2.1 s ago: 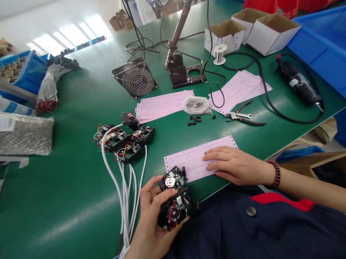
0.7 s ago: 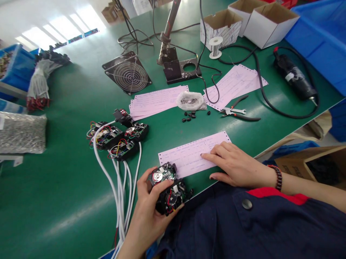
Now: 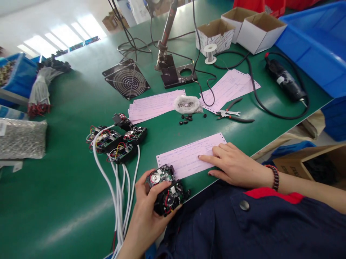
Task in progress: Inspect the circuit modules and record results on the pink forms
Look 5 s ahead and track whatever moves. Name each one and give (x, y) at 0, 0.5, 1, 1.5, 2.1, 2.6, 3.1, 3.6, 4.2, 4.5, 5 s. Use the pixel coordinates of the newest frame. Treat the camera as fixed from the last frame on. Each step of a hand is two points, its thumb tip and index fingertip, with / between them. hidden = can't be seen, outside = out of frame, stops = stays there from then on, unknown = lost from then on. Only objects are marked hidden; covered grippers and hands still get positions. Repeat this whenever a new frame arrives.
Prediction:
right hand: (209, 172)/(200, 159) (210, 172)/(202, 158) (210, 167)/(203, 158) (210, 166)/(202, 158) (210, 166)/(202, 158) (211, 165)/(202, 160) (212, 163)/(203, 158) (209, 156)/(203, 156) (211, 155)/(204, 154) (212, 156)/(203, 155) (215, 166)/(203, 158)

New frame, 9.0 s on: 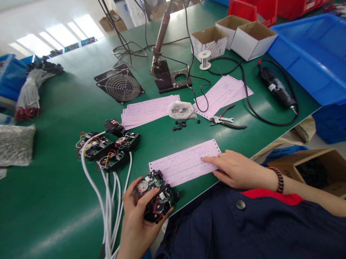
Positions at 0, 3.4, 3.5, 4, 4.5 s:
bunch of black circuit modules: (155, 196) outside outside outside (332, 78)
left hand: (165, 203)/(156, 191) outside/(340, 41) outside/(341, 34) (290, 87)/(270, 76) (239, 121)/(233, 109)
right hand: (214, 171)/(202, 160) (335, 80)/(323, 86) outside/(342, 70) outside outside

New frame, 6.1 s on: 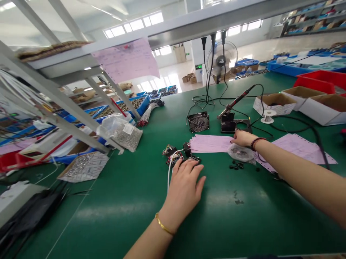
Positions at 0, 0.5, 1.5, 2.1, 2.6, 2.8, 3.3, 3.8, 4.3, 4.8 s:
pink paper form: (211, 143) (211, 143) (212, 140) (227, 126) (246, 198) (242, 195) (235, 191) (237, 197) stops
circuit module with red parts and white cable: (187, 149) (187, 149) (187, 149) (187, 149) (187, 149) (187, 149) (187, 149) (187, 149) (178, 135) (156, 151)
left hand: (202, 176)/(203, 167) (201, 175)/(203, 168) (223, 165)/(213, 150) (223, 165)/(211, 150) (195, 181)/(195, 168) (225, 219)/(227, 195) (245, 240)/(238, 209) (177, 143)/(175, 145) (176, 131)/(174, 131) (160, 148)/(158, 148)
right hand: (230, 141)/(233, 140) (228, 140)/(232, 139) (228, 134)/(230, 135) (244, 121)/(240, 121) (270, 184)/(265, 187) (260, 182)/(255, 183) (255, 211)/(242, 197) (254, 214)/(241, 197) (254, 217)/(241, 199) unknown

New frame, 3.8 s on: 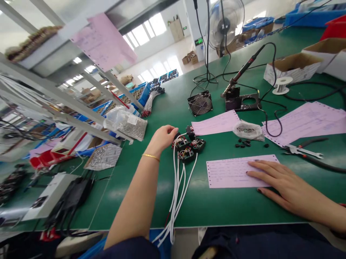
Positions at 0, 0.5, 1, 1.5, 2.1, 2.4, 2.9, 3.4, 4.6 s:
circuit module with red parts and white cable: (190, 132) (178, 119) (160, 138) (164, 136) stops
black circuit module with white cable: (197, 145) (197, 145) (197, 145) (197, 145) (158, 146) (148, 148) stops
circuit module with colored wires: (182, 143) (182, 143) (182, 143) (182, 143) (182, 143) (182, 143) (182, 143) (186, 158) (185, 158)
left hand: (178, 128)/(177, 129) (175, 116)/(174, 115) (163, 134)/(162, 135) (187, 142)/(183, 133) (159, 153)/(162, 139) (150, 151)/(149, 142) (189, 149)/(186, 136) (193, 171)/(189, 157) (181, 164)/(182, 154)

